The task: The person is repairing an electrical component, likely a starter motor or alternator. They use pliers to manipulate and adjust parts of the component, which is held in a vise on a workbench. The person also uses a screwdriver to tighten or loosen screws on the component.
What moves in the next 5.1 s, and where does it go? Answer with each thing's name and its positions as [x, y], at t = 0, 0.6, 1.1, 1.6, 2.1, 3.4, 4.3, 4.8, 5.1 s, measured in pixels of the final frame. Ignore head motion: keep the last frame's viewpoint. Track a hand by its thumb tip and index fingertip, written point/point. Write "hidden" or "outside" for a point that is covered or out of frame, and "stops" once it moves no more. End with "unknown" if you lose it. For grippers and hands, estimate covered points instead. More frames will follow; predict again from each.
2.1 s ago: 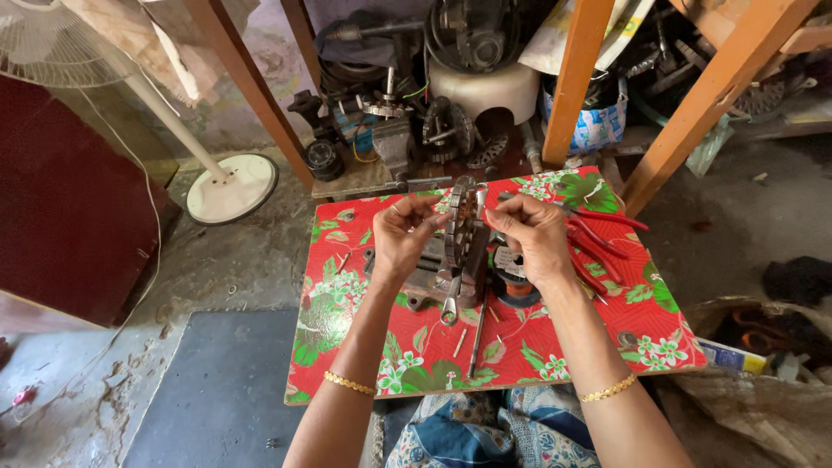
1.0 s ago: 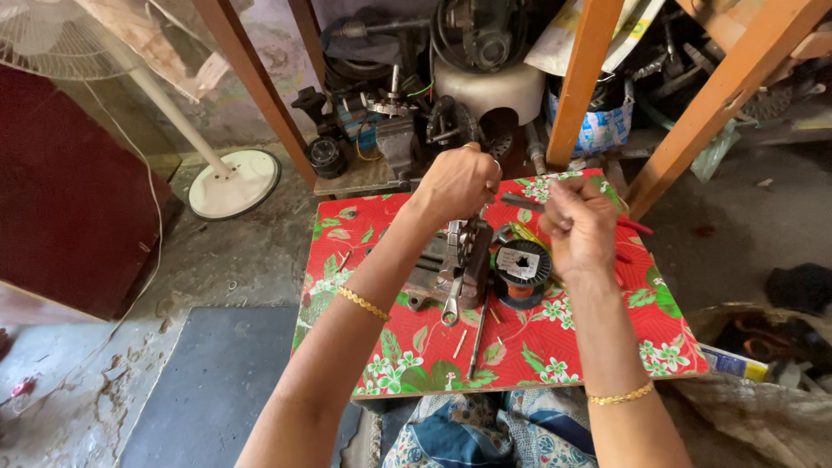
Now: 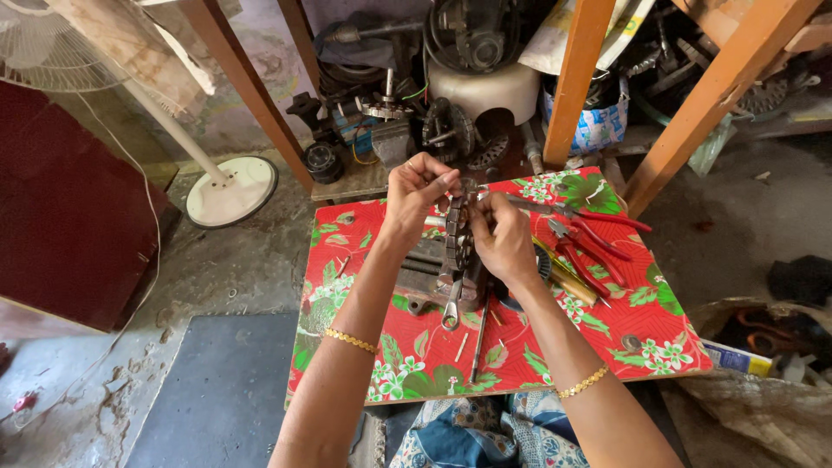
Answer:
thin copper wire strand: [468, 191] [460, 203] [462, 221] [459, 212] [466, 226] [474, 186] [458, 203] [456, 213] [470, 224]
left hand: [454, 173]/[448, 177] [438, 187]/[432, 193] [443, 227]/[438, 223] [439, 208]/[435, 209] [439, 227]/[439, 222] [480, 175]/[480, 171] [439, 191]/[435, 195] [440, 216]/[438, 216] [442, 222]/[443, 217]
right hand: [473, 210]/[480, 213] [473, 220]/[476, 221] [480, 223]/[491, 235] [477, 213]/[490, 226] [489, 229]/[504, 240] [474, 201]/[481, 203] [475, 216]/[479, 217] [471, 212]/[479, 221] [494, 225]/[502, 234]

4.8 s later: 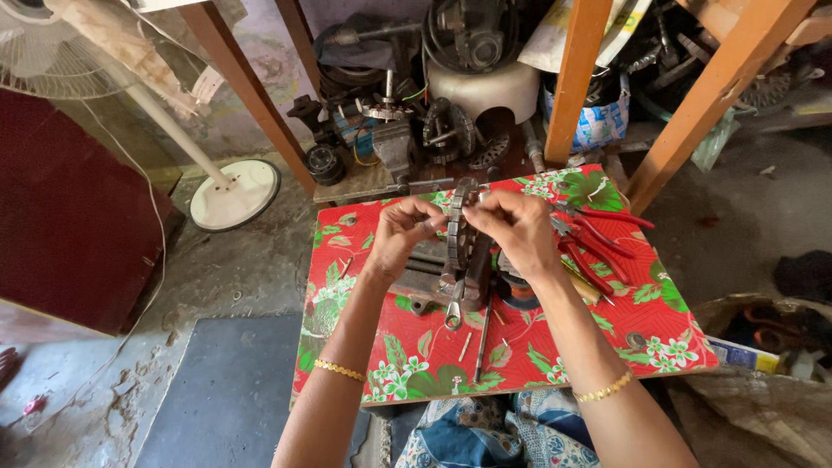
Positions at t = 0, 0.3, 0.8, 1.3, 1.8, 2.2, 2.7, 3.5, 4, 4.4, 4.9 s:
thin copper wire strand: [455, 214] [469, 225] [507, 207] [492, 197] [472, 186] [465, 191] [462, 199] [473, 219] [502, 200] [520, 199] [501, 187]
left hand: [439, 218]/[438, 218] [442, 224]/[442, 219] [489, 213]/[494, 185] [487, 185]/[488, 180] [465, 163]/[464, 164] [457, 173]/[453, 176] [450, 185]/[444, 188] [432, 209]/[432, 206] [494, 207]/[493, 200] [488, 207]/[481, 202] [486, 204]/[480, 199]
right hand: [470, 214]/[478, 222] [494, 225]/[502, 235] [513, 208]/[518, 218] [494, 207]/[497, 202] [470, 201]/[473, 209] [467, 206]/[476, 213] [469, 210]/[476, 216] [508, 219]/[515, 226] [514, 191]/[522, 195] [548, 198]/[554, 190] [536, 184]/[527, 156]

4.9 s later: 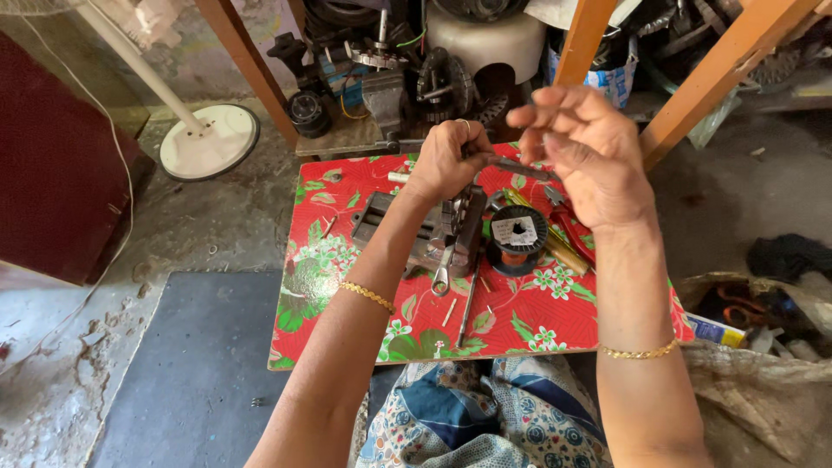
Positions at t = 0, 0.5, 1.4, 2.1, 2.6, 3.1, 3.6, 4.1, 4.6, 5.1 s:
thin copper wire strand: [512, 142] [519, 131] [519, 125] [522, 124] [516, 158] [566, 137] [533, 174] [554, 174] [492, 146] [476, 148]
left hand: [491, 162]/[484, 155] [493, 159]/[485, 154] [496, 158]/[489, 152] [496, 159]/[489, 154] [498, 159]/[490, 154] [497, 158]/[489, 154] [497, 158]/[489, 154] [497, 158]/[491, 154] [494, 153]/[490, 149] [477, 125]/[472, 127]
right hand: [558, 136]/[550, 103] [541, 127]/[550, 102] [499, 206]/[501, 206] [553, 168]/[536, 180] [563, 141]/[529, 191] [724, 127]/[638, 151] [561, 194]/[580, 195] [613, 217]/[593, 238] [501, 155]/[501, 128] [473, 169]/[478, 176]

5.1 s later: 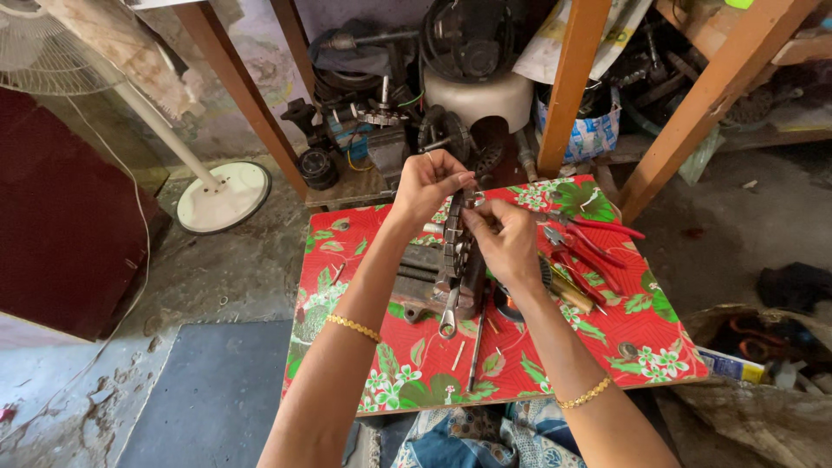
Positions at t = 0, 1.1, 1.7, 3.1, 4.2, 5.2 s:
round slotted metal stator with shaft: [456, 231] [456, 231] [456, 231] [456, 231] [456, 231] [481, 216]
thin copper wire strand: [469, 194] [463, 223] [488, 211] [461, 201] [503, 243] [486, 239]
left hand: [469, 173]/[465, 175] [436, 225]/[433, 225] [436, 199]/[437, 193] [440, 175]/[434, 181] [465, 241]/[448, 178] [480, 266]/[448, 197]
right hand: [468, 212]/[472, 218] [487, 221]/[489, 227] [540, 223]/[542, 225] [472, 219]/[477, 228] [527, 249]/[533, 250] [494, 239]/[495, 249]

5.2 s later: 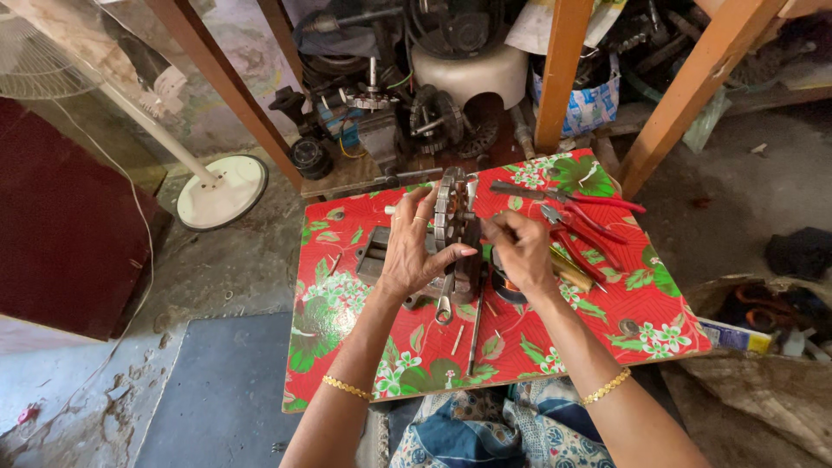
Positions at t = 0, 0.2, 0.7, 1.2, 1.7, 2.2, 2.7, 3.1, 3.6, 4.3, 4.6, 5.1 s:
round slotted metal stator with shaft: [450, 214] [452, 217] [451, 215] [452, 211] [453, 214] [456, 210] [456, 205] [455, 201] [452, 201] [457, 196] [455, 199] [456, 203]
thin copper wire strand: [480, 226] [483, 238] [479, 240] [480, 239] [482, 238] [482, 238] [482, 234] [482, 219] [470, 195] [478, 199] [488, 208] [466, 235]
left hand: [473, 257]/[436, 186] [477, 267]/[443, 202] [461, 247]/[429, 220] [457, 238]/[436, 219] [455, 227]/[432, 216] [464, 226]/[443, 216] [465, 228]/[438, 211] [462, 226]/[440, 232] [460, 234]/[439, 237] [466, 192]/[426, 144] [463, 200]/[428, 158] [483, 197]/[434, 170]
right hand: [488, 226]/[490, 236] [497, 238]/[499, 247] [485, 241]/[495, 243] [485, 238]/[494, 244] [486, 239]/[496, 247] [487, 240]/[499, 247] [490, 235]/[497, 241] [491, 221]/[490, 229] [474, 198]/[477, 193] [481, 209]/[482, 198] [496, 208]/[500, 208] [471, 237]/[475, 235]

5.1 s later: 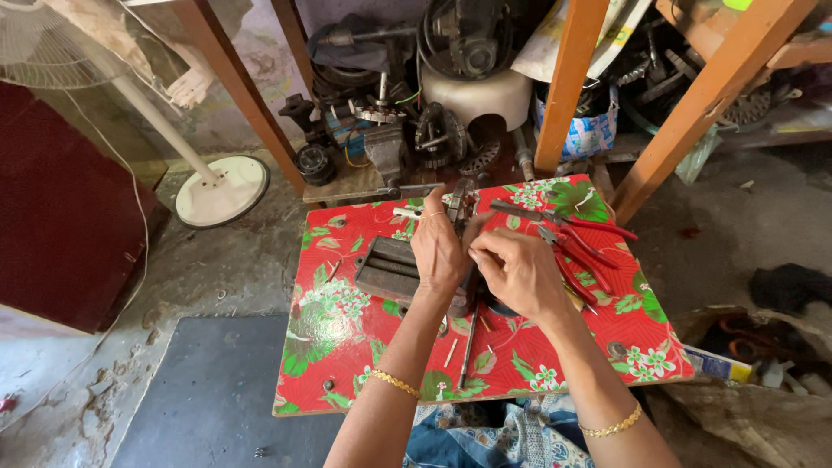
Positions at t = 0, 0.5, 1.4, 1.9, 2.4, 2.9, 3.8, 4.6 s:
thin copper wire strand: [469, 250] [463, 204] [468, 211] [454, 191] [431, 198] [446, 186] [464, 185] [483, 225]
left hand: [487, 214]/[442, 185] [470, 209]/[446, 210] [461, 206]/[445, 200] [463, 207]/[445, 210] [458, 212]/[402, 178] [466, 207]/[436, 177] [491, 222]/[441, 193] [481, 224]/[445, 197]
right hand: [474, 251]/[479, 250] [467, 202]/[474, 201] [476, 211]/[481, 208] [458, 188]/[467, 188] [436, 200]/[436, 192] [447, 182]/[442, 178] [467, 181]/[481, 189] [490, 224]/[498, 231]

